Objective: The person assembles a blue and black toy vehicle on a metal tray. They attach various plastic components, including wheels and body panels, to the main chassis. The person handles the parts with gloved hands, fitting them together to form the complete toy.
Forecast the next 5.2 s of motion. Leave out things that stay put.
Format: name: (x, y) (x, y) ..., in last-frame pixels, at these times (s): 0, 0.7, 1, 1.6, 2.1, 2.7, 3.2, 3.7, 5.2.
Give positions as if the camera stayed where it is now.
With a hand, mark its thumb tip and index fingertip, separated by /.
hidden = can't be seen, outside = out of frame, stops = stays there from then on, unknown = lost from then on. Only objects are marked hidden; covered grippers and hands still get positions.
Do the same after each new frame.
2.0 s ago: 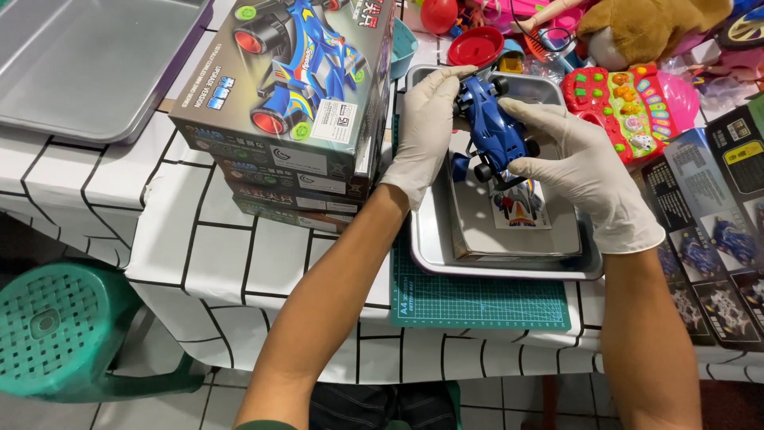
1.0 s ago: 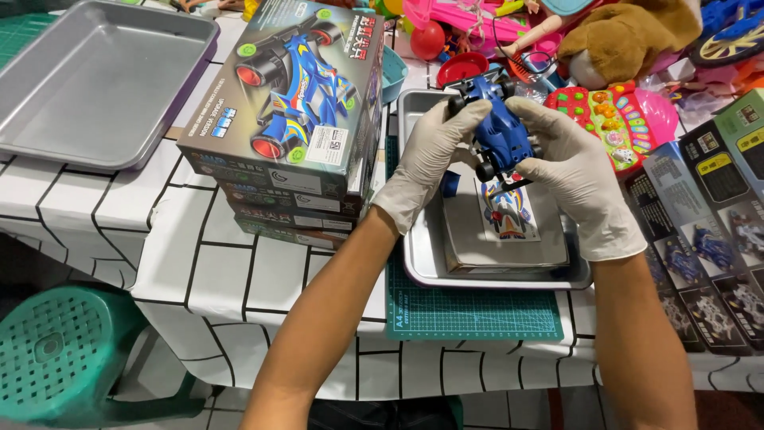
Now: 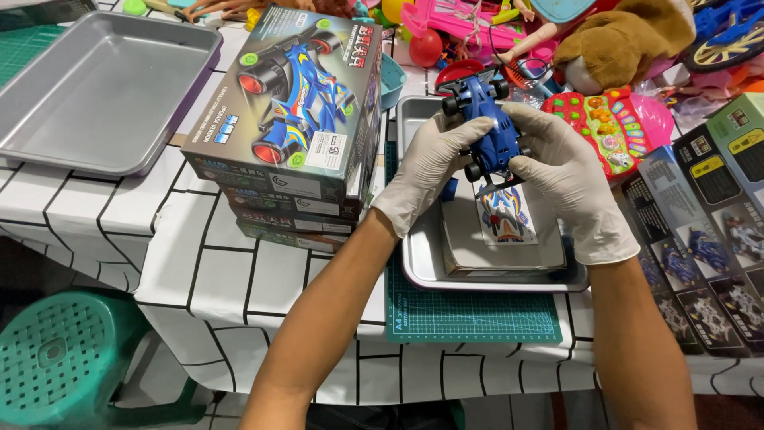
black toy car chassis with wheels: (477, 168) (434, 101) (434, 104) (431, 101) (425, 100) (416, 100) (415, 96) (448, 81) (441, 91)
blue toy car body shell: (491, 128) (463, 118) (464, 116) (461, 114) (458, 112) (451, 109) (452, 105) (485, 94) (480, 100)
left hand: (498, 115)/(483, 103) (486, 120)/(469, 125) (487, 124)/(464, 129) (484, 118)/(462, 124) (482, 117)/(460, 119) (473, 107)/(451, 100) (477, 107)/(454, 97) (521, 97)/(487, 88) (509, 106)/(475, 97)
right hand: (495, 161)/(507, 102) (513, 171)/(516, 149) (512, 184)/(513, 167) (510, 188)/(514, 178) (493, 203)/(495, 193) (500, 190)/(500, 175) (519, 163)/(514, 145) (528, 139)/(530, 134) (518, 135)/(522, 138)

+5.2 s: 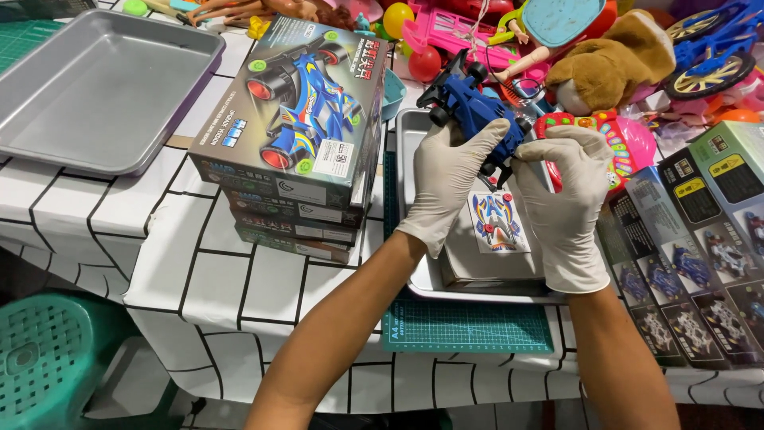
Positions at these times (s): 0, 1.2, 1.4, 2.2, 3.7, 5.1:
black toy car chassis with wheels: (444, 105) (446, 95) (447, 96) (440, 93) (422, 91) (412, 94)
blue toy car body shell: (481, 116) (489, 115) (487, 116) (479, 113) (454, 109) (445, 111)
left hand: (509, 122)/(476, 113) (520, 119)/(496, 111) (520, 121)/(494, 109) (509, 120)/(483, 106) (489, 118)/(458, 102) (472, 117)/(455, 112)
right hand: (517, 151)/(521, 154) (528, 149)/(538, 140) (528, 146)/(536, 138) (506, 159)/(529, 141) (499, 187)/(496, 177) (480, 194)/(480, 173)

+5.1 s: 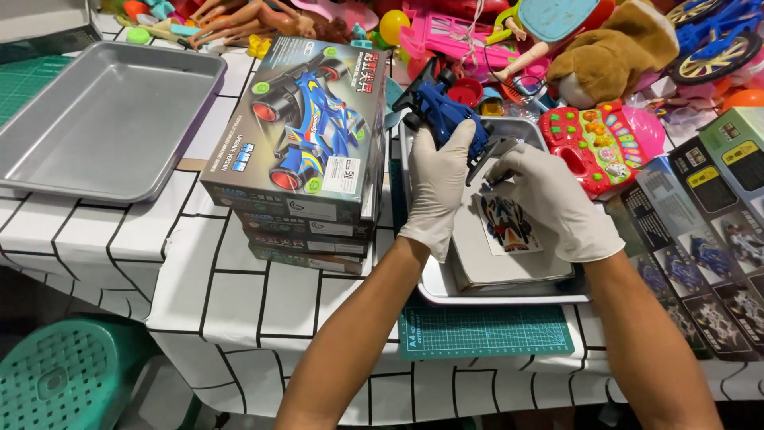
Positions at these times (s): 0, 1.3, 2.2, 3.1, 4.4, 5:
black toy car chassis with wheels: (415, 102) (426, 99) (454, 109) (475, 116) (491, 132) (488, 131)
blue toy car body shell: (449, 116) (456, 115) (485, 121) (504, 128) (518, 135) (516, 138)
small blue plastic body panel: hidden (521, 153) (533, 151) (536, 151) (543, 150) (548, 152)
left hand: (477, 120)/(459, 116) (483, 128)/(462, 117) (513, 136)/(478, 113) (518, 142)/(505, 122) (536, 155)/(508, 115) (537, 151)/(512, 122)
right hand: (490, 195)/(488, 174) (526, 162)/(531, 147) (521, 157)/(528, 146) (525, 159)/(530, 156) (526, 152)/(533, 155) (529, 150)/(539, 142)

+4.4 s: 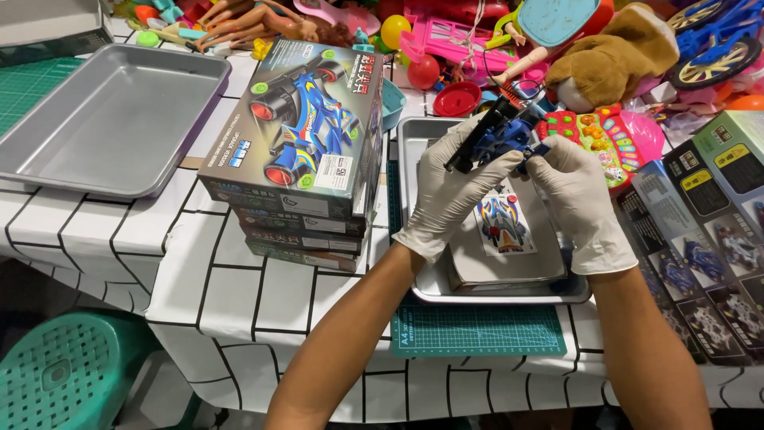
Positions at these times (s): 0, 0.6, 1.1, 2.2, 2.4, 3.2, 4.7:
left hand: (523, 157)/(497, 117) (524, 152)/(500, 124) (526, 155)/(502, 123) (517, 159)/(503, 114) (515, 158)/(509, 133) (522, 164)/(508, 118) (521, 161)/(504, 116)
right hand: (518, 154)/(524, 158) (520, 153)/(531, 145) (522, 157)/(534, 150) (531, 164)/(535, 149) (537, 157)/(539, 150) (538, 161)/(533, 146) (537, 153)/(530, 149)

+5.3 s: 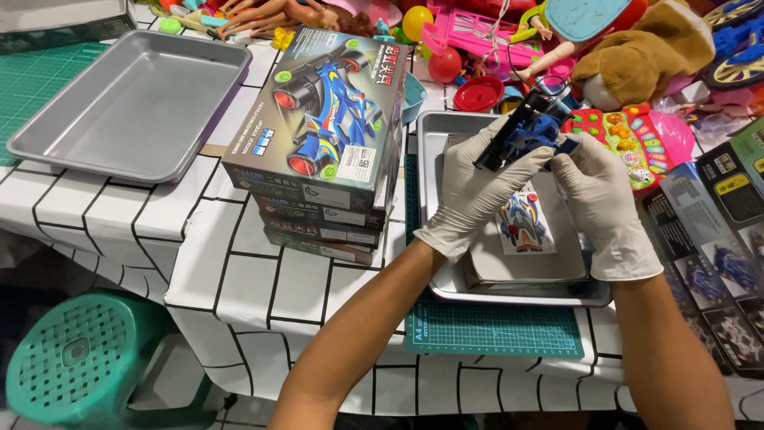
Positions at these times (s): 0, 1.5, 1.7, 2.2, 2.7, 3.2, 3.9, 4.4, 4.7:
black toy car chassis with wheels: (507, 131) (502, 129) (501, 131) (503, 125) (509, 133) (486, 121) (475, 98) (495, 110) (476, 99)
blue toy car body shell: (534, 134) (529, 131) (529, 131) (532, 130) (539, 136) (523, 133) (501, 128) (503, 145) (488, 134)
small blue plastic body panel: (566, 147) (563, 143) (561, 143) (562, 143) (562, 146) (550, 148) (526, 164) (512, 190) (502, 177)
left hand: (547, 154)/(529, 116) (544, 149)/(529, 113) (543, 149)/(527, 111) (547, 149)/(525, 111) (564, 153)/(544, 117) (554, 147)/(524, 121) (524, 126)/(505, 119) (532, 156)/(507, 146) (515, 140)/(488, 130)
right hand: (553, 154)/(547, 143) (554, 151)/(566, 170) (549, 151)/(564, 170) (550, 146)/(549, 145) (539, 142)/(542, 145) (545, 146)/(547, 147) (524, 168)/(533, 177) (552, 151)/(563, 156) (534, 169)/(539, 158)

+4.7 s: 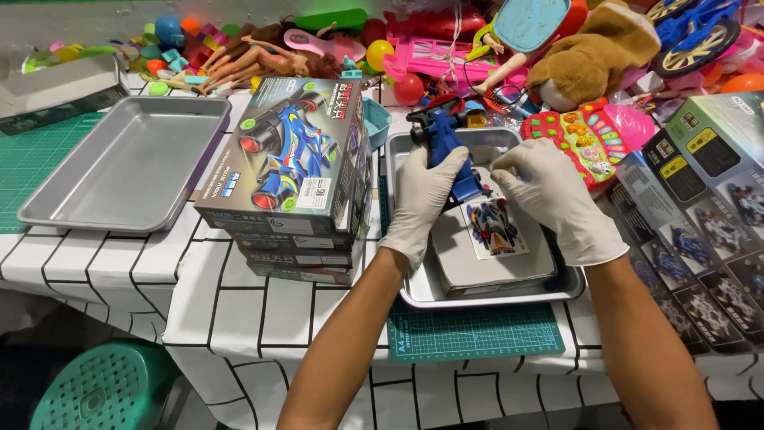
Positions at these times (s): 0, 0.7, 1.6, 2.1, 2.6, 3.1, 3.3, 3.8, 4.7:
black toy car chassis with wheels: (430, 119) (422, 118) (418, 128) (403, 126) (427, 132) (413, 135) (403, 129) (406, 130) (446, 142)
blue toy car body shell: (448, 149) (451, 148) (453, 136) (438, 134) (456, 149) (486, 137) (475, 169) (464, 218) (464, 218)
small blue plastic body panel: (466, 188) (470, 179) (490, 152) (474, 149) (483, 167) hidden hidden hidden hidden
left hand: (469, 152)/(447, 145) (455, 146)/(440, 138) (465, 146)/(445, 132) (444, 146)/(425, 133) (456, 142)/(447, 136) (417, 136)/(413, 137) (418, 128)/(406, 122) (418, 133)/(406, 127) (440, 157)/(443, 147)
right hand: (496, 176)/(498, 165) (497, 199)/(496, 188) (493, 164)/(499, 164) (498, 185)/(505, 184) (474, 185)/(488, 141) (505, 167)/(510, 140) (496, 189)/(502, 171) (482, 195)/(487, 187) (495, 190)/(486, 185)

